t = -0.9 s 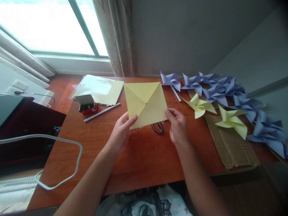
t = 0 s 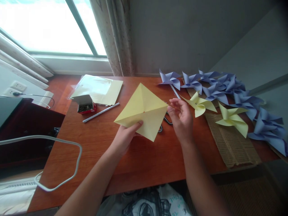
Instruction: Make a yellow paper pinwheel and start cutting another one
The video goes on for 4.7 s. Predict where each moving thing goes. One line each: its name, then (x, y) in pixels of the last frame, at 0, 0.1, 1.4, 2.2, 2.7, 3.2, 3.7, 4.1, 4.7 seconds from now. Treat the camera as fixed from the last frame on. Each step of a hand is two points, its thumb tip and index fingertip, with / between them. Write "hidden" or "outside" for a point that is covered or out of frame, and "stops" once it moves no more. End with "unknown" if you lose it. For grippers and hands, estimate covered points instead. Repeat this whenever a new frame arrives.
creased yellow paper square: (144, 112) (151, 118) (130, 103) (120, 102) (119, 102) (121, 103) (124, 104) (127, 105) (129, 107)
black and white scissors: (166, 119) (166, 119) (166, 119) (167, 116) (160, 137) (160, 141) stops
left hand: (144, 121)/(141, 114) (150, 126)/(148, 120) (138, 118)/(137, 122) (136, 116)/(137, 121) (135, 116)/(138, 122) (137, 116)/(139, 122) (141, 118)/(142, 124) (144, 119)/(145, 128) (146, 121)/(146, 129)
right hand: (169, 107)/(172, 101) (170, 104)/(173, 93) (166, 105)/(165, 101) (172, 127)/(167, 118) (164, 148)/(157, 149) (163, 154)/(155, 145) (162, 155)/(155, 141) stops

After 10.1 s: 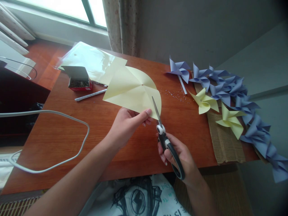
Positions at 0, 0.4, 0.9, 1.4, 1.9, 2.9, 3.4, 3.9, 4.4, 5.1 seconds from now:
creased yellow paper square: (135, 90) (135, 89) (136, 89) (136, 89) (136, 93) (142, 97) (143, 95) (131, 89) (130, 88) (135, 89)
black and white scissors: (163, 134) (162, 134) (162, 134) (163, 134) (162, 137) (164, 134) (163, 136) (170, 146) (178, 149) (175, 144)
left hand: (155, 111)/(152, 119) (154, 110)/(152, 119) (155, 111)/(152, 120) (154, 111)/(151, 120) (149, 107)/(146, 115) (153, 112)/(150, 120) (153, 112)/(149, 119) (144, 105)/(143, 111) (142, 104)/(142, 107) (147, 108)/(146, 115)
right hand: (163, 149)/(157, 135) (163, 148)/(157, 135) (164, 149)/(158, 136) (162, 149)/(157, 136) (162, 154)/(157, 140) (166, 150)/(157, 140) (168, 152)/(157, 141) (185, 168)/(161, 151) (200, 173)/(169, 155) (193, 163)/(167, 150)

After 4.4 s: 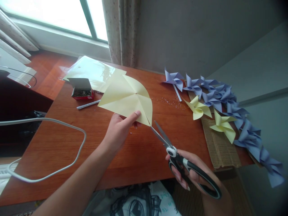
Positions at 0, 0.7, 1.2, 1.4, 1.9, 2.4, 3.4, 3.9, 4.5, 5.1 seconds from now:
creased yellow paper square: (130, 98) (134, 99) (134, 100) (135, 100) (142, 105) (143, 105) (141, 105) stops
black and white scissors: (175, 154) (171, 149) (171, 148) (169, 147) (161, 138) (161, 137) stops
left hand: (141, 112)/(141, 115) (145, 115)/(144, 122) (146, 115)/(144, 122) (147, 116)/(145, 123) (151, 119)/(148, 126) stops
right hand: (195, 176)/(167, 161) (188, 166)/(164, 155) (187, 163)/(164, 156) (183, 163)/(162, 153) (167, 152)/(156, 146) (164, 151)/(152, 141) (161, 150)/(155, 151) (161, 151)/(155, 153) (159, 149)/(154, 154) (158, 150)/(154, 150)

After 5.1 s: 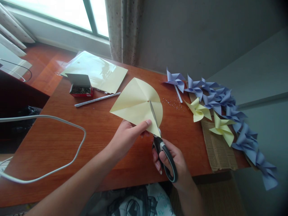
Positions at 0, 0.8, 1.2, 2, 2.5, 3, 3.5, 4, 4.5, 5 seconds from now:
creased yellow paper square: (141, 103) (141, 102) (130, 96) (158, 118) (160, 110) (153, 108) (147, 106) (139, 101) (142, 104) (144, 106)
black and white scissors: (161, 137) (161, 138) (159, 146) (189, 117) (191, 114) (179, 117) (175, 122) (167, 149) (162, 146) (161, 145)
left hand: (153, 120)/(149, 127) (153, 120)/(150, 126) (142, 112)/(140, 116) (154, 132)/(149, 137) (145, 114)/(148, 118) (159, 125)/(156, 134) (152, 119)/(150, 128) (145, 114)/(144, 120) (148, 116)/(148, 124) (150, 117)/(149, 125)
right hand: (159, 152)/(154, 152) (160, 155)/(153, 145) (163, 167)/(154, 149) (182, 127)/(181, 121) (176, 122)/(180, 122) (162, 125)/(170, 119) (163, 132)/(168, 125) (167, 165)/(162, 145) (164, 161)/(155, 146) (163, 160)/(154, 145)

